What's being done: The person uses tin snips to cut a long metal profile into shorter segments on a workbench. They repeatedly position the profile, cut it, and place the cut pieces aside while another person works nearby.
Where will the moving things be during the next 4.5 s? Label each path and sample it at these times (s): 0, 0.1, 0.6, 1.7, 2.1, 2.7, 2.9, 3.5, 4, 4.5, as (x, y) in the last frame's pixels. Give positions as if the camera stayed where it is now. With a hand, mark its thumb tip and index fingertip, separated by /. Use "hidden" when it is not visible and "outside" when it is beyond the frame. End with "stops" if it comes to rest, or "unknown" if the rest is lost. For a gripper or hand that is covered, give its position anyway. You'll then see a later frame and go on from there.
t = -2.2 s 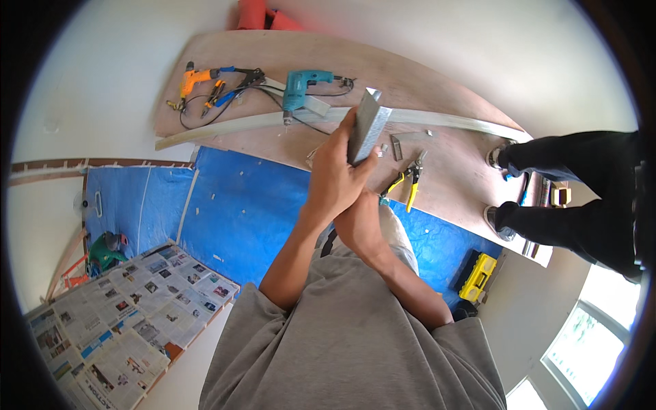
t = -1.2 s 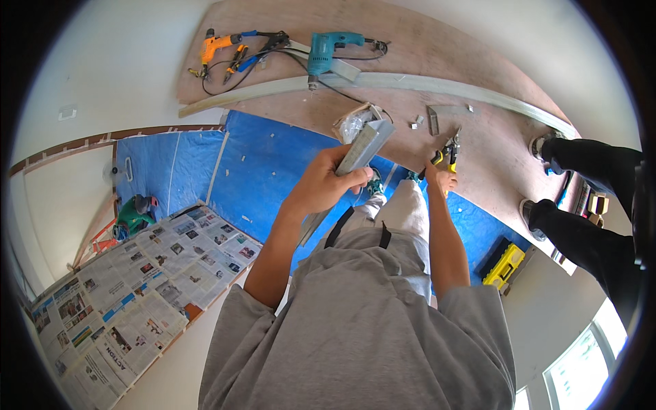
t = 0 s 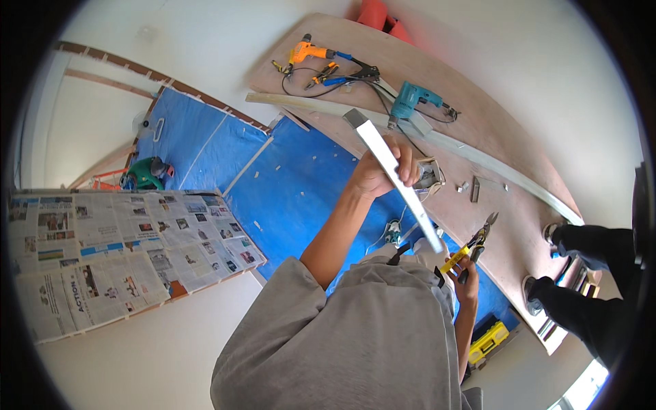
short silver metal profile: (398, 179) (388, 173) (443, 162) (488, 288) (509, 273) (475, 231) (466, 242) stops
yellow and black tin snips: (473, 247) (477, 246) (468, 260) (498, 332) (491, 336) (460, 327) (450, 312) (447, 282) (426, 276) (422, 267)
left hand: (388, 161)/(395, 158) (386, 161)/(385, 143) (445, 174)/(449, 155) (493, 259)/(496, 233) (497, 254)/(490, 236) (443, 218)/(439, 214) (434, 225)/(433, 226) (451, 222)/(446, 221) (426, 271)/(422, 259) (427, 285)/(424, 266)
right hand: (466, 261)/(458, 254) (467, 264)/(462, 252) (449, 298)/(458, 266) (477, 361)/(478, 334) (468, 369)/(474, 336) (438, 350)/(443, 328) (429, 330)/(432, 313) (426, 297)/(431, 288) (415, 297)/(421, 286) (407, 293)/(414, 278)

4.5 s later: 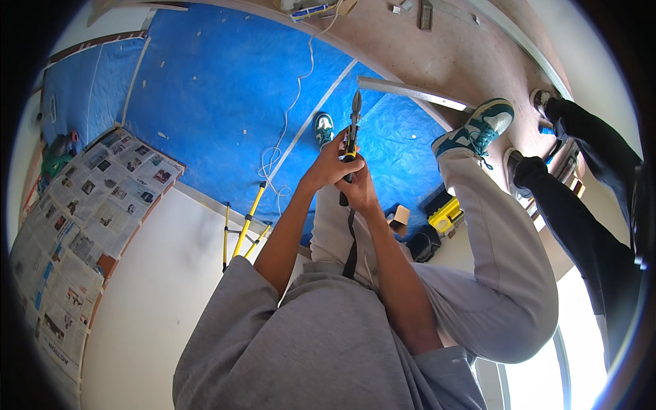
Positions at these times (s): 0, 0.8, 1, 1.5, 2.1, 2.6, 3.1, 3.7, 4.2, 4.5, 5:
left hand: (364, 164)/(355, 134) (364, 154)/(355, 121) (363, 152)/(352, 119) (348, 149)/(348, 128) (348, 193)/(354, 145) (343, 188)/(348, 144) (347, 192)/(349, 147) (349, 193)/(354, 157) (347, 194)/(350, 142) (348, 192)/(352, 148) (349, 188)/(354, 142)
right hand: (335, 178)/(344, 154) (338, 169)/(344, 148) (336, 167)/(339, 151) (334, 161)/(342, 147) stops

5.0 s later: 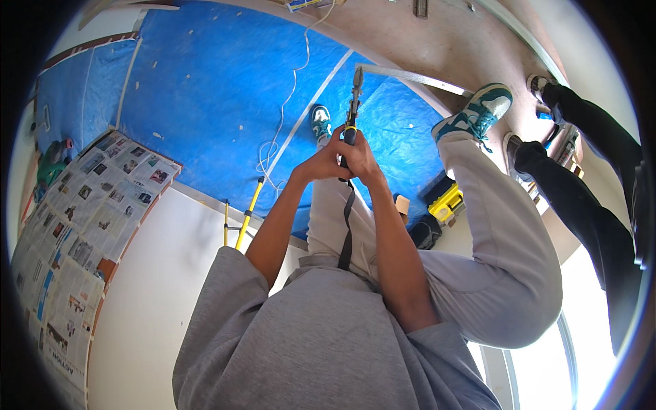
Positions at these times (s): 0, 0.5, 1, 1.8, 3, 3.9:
yellow and black tin snips: (353, 113) (353, 111) (353, 110) (357, 108) (357, 107) (371, 106)
left hand: (350, 176)/(353, 130) (351, 174)/(358, 137) (352, 174)/(355, 134) (367, 175)/(357, 122) (363, 168)/(359, 129) (402, 138)/(382, 116)
right hand: (334, 146)/(341, 141) (335, 142)/(339, 143) (335, 141)/(336, 146) (345, 136)/(339, 145) (342, 132)/(338, 140) (367, 104)/(358, 115)

